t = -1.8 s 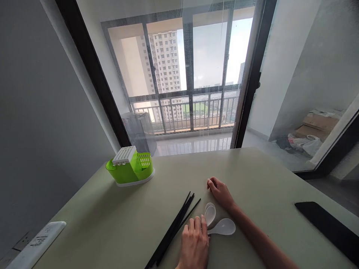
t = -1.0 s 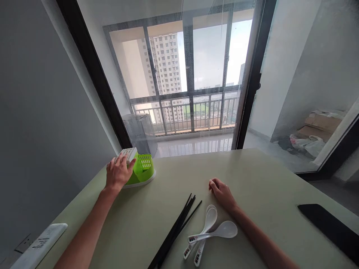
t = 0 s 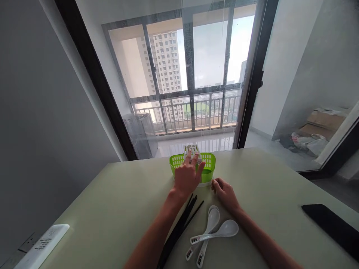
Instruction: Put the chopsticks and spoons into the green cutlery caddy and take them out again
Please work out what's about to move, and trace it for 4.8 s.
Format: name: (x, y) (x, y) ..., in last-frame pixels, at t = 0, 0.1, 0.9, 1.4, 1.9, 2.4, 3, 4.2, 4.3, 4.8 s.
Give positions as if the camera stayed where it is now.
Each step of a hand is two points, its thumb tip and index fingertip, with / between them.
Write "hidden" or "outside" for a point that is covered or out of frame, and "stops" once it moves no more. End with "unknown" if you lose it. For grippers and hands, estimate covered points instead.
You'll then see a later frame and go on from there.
left hand: (203, 164)/(198, 153) (206, 164)/(200, 153) (175, 166)/(178, 159) (181, 173)/(182, 170) (161, 182)/(163, 182) (176, 215)/(168, 222) (180, 242)/(170, 233) (173, 233)/(169, 236) (172, 233)/(169, 236) (173, 228)/(167, 233)
right hand: (213, 180)/(213, 189) (213, 180)/(214, 189) (215, 181)/(218, 189) (221, 178)/(222, 188) (220, 178)/(221, 188) stops

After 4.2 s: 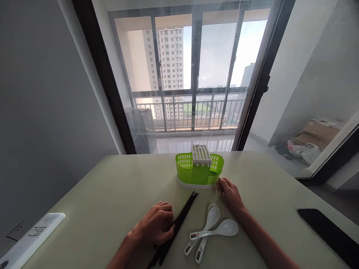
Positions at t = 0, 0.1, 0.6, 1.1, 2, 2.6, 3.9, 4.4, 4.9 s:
pair of black chopsticks: (177, 220) (177, 220) (177, 216) (178, 199) (171, 190) (172, 189) (181, 156) (183, 154) (165, 154)
left hand: (172, 228)/(168, 230) (171, 227)/(168, 230) (174, 223)/(167, 227) (176, 213)/(171, 220) (177, 201)/(179, 198) (177, 203)/(179, 199) (170, 193)/(172, 198) (170, 193)/(173, 200) (175, 202)/(175, 209)
right hand: (220, 178)/(220, 188) (220, 178)/(220, 188) (220, 178)/(220, 187) (202, 189)/(199, 186) (169, 182)/(172, 186) (172, 174)/(176, 181) (184, 136)/(188, 143) (187, 134)/(190, 134) (176, 197)/(182, 199)

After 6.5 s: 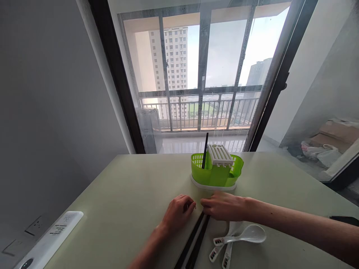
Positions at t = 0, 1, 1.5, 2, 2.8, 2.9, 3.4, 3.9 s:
pair of black chopsticks: (190, 239) (196, 188) (187, 182) (192, 191) (195, 192) (194, 192) (194, 189) (199, 160)
right hand: (209, 209)/(213, 213) (200, 180)/(203, 174) (183, 178)/(184, 184) (188, 177)/(189, 185) (194, 178)/(199, 190) (195, 177)/(198, 189) (195, 171)/(198, 176) (209, 133)/(214, 140)

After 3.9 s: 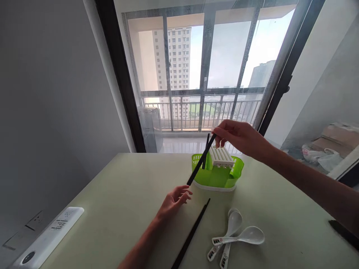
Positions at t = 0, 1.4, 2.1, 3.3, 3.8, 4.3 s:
pair of black chopsticks: (201, 160) (205, 152) stops
pair of black chopsticks: (191, 233) (191, 233) (191, 234) (183, 220) (196, 194) (189, 191)
left hand: (188, 195)/(191, 189) (191, 195)/(192, 197) (192, 196)/(194, 201) (194, 204)/(198, 211) (193, 200)/(199, 203) (192, 199)/(197, 198)
right hand: (212, 133)/(216, 140) (205, 134)/(206, 132) (211, 207)/(206, 208) (205, 197)/(210, 200) (199, 185)/(200, 190) (184, 180)/(186, 186)

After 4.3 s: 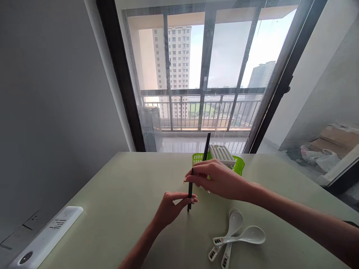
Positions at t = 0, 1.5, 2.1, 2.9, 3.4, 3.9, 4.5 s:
pair of black chopsticks: (190, 191) (194, 191) (219, 132) (202, 152) (202, 153) (206, 147) (206, 147)
left hand: (193, 199)/(197, 198) (196, 204)/(198, 203) (196, 209)/(197, 213) (196, 209)/(198, 214) (196, 208)/(198, 214) stops
right hand: (186, 179)/(187, 185) (193, 174)/(198, 180) (230, 101)/(234, 111) (198, 135)/(204, 140) (201, 137)/(201, 138) unknown

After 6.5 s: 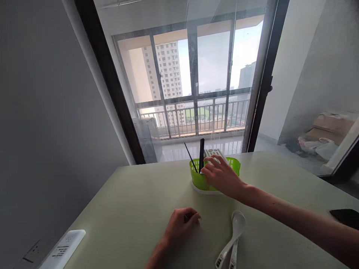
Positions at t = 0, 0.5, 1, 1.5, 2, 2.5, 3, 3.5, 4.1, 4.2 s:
white soup spoon: (232, 241) (232, 241) (232, 241) (232, 241) (232, 241) (234, 241) (217, 196) (196, 154) (195, 166) (196, 166)
right hand: (207, 173)/(204, 174) (190, 164)/(188, 155) (191, 148)/(194, 149) (193, 153)/(190, 150) (233, 206)/(231, 208) (236, 215)/(235, 211) (229, 183)/(228, 188) (199, 148)/(201, 148) (199, 171)/(191, 166) (200, 173)/(192, 167)

